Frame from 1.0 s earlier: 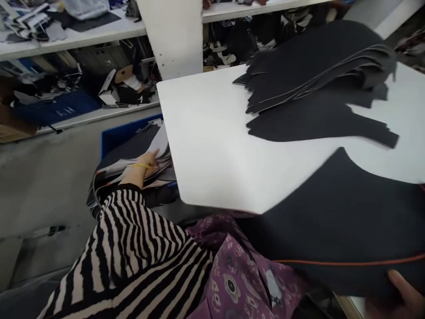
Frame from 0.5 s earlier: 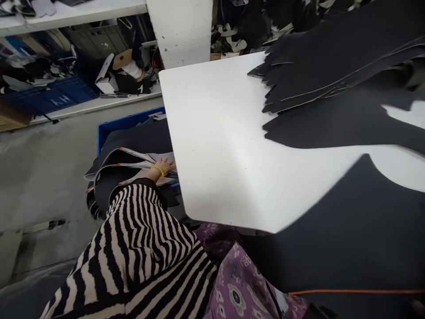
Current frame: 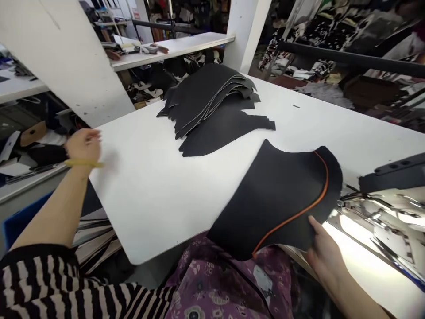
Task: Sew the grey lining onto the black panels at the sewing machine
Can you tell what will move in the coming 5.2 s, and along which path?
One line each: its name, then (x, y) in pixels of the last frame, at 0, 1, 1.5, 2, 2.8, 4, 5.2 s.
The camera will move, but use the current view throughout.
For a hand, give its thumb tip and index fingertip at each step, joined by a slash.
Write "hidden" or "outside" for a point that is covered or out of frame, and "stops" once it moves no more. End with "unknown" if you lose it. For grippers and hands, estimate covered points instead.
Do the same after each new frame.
black panel with orange piping: (279, 197) (231, 185) (255, 164) (261, 170) (269, 174) (272, 174) (275, 173)
grey lining piece with dark back: (219, 131) (258, 174) (280, 172) (293, 200) (289, 208) (296, 210) (298, 208)
left hand: (94, 138)/(100, 134) (242, 190)/(251, 186) (266, 186)/(277, 179) (315, 222)/(310, 213) (327, 212)/(326, 205) (336, 215)/(336, 209) (341, 215)/(336, 209)
right hand: (306, 219)/(303, 213) (290, 217)/(278, 204) (299, 206)/(292, 204) (305, 225)/(297, 226) (315, 228)/(304, 224) (329, 235)/(317, 236) (329, 235)/(315, 232)

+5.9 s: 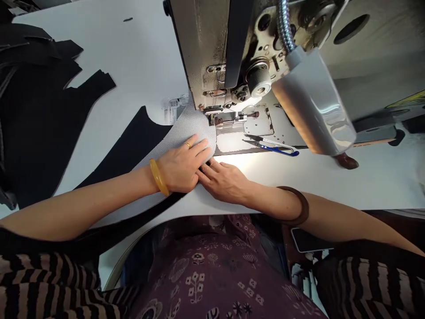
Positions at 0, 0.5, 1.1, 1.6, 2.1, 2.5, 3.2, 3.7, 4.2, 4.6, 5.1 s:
black panel with orange piping: (131, 155) (133, 155) (135, 149) (146, 190) (152, 195) (152, 194) (162, 194) (165, 192) (168, 186) (168, 180) (164, 152)
grey lining piece with dark back: (169, 155) (170, 150) (173, 141) (175, 138) (177, 131) (179, 126) (181, 119) (180, 111) (179, 106) (177, 103) (179, 94)
left hand: (193, 169)/(207, 156) (196, 163)/(208, 152) (198, 149)/(206, 141) (198, 155)/(203, 147) (202, 151)/(207, 147) (203, 155)/(210, 141) (203, 159)/(210, 145) (204, 158)/(205, 152) (202, 155)/(205, 153) (202, 155)/(205, 157) (202, 151)/(204, 154)
right hand: (204, 177)/(196, 169) (205, 175)/(198, 169) (205, 172)/(194, 161) (205, 174)/(194, 162) (205, 180)/(198, 161) (203, 193)/(196, 166) (208, 195)/(194, 166) (209, 188)/(196, 168) (202, 200)/(198, 175) (201, 198)/(197, 181) (201, 192)/(198, 181)

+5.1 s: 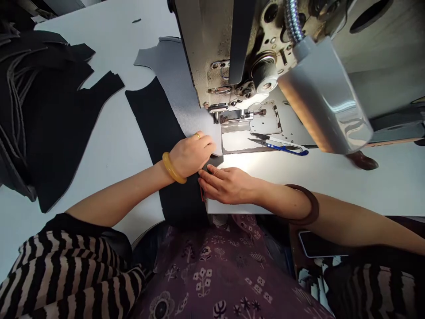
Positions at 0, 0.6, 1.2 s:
black panel with orange piping: (169, 151) (170, 140) (179, 156)
grey lining piece with dark back: (185, 93) (180, 82) (177, 68)
left hand: (206, 149)/(208, 153) (208, 139)/(204, 152) (208, 128)/(207, 134)
right hand: (205, 190)/(202, 179) (204, 173)/(200, 163) (204, 160)/(199, 144)

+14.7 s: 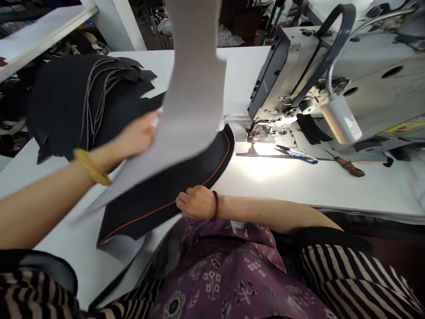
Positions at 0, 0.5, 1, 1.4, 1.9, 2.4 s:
black panel with orange piping: (169, 188) (177, 168) (184, 152) (186, 151) (181, 157) (181, 156)
grey lining piece with dark back: (183, 120) (201, 161) (214, 154) (221, 159) (219, 169) (218, 170)
left hand: (150, 132)/(161, 116) (201, 161)/(202, 152) (228, 170)/(225, 149) (236, 163)/(233, 160) (239, 158)/(242, 149) (239, 154)/(241, 149)
right hand: (185, 205)/(185, 200) (236, 170)/(230, 160) (239, 174)/(232, 161) (239, 175)/(233, 163) (239, 175)/(240, 169) (241, 174)/(237, 162)

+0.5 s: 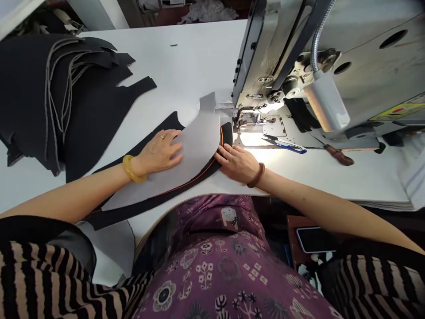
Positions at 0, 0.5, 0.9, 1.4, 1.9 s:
black panel with orange piping: (156, 164) (160, 147) (161, 146) (157, 153) (156, 152)
grey lining piece with dark back: (183, 155) (195, 148) (202, 153) (200, 164) (200, 165)
left hand: (182, 156)/(184, 145) (210, 164)/(208, 141) (217, 156)/(216, 153) (222, 151)/(226, 141) (221, 147)/(225, 141)
right hand: (219, 163)/(214, 153) (222, 167)/(215, 154) (221, 168)/(217, 156) (222, 169)/(225, 162) (224, 167)/(221, 155)

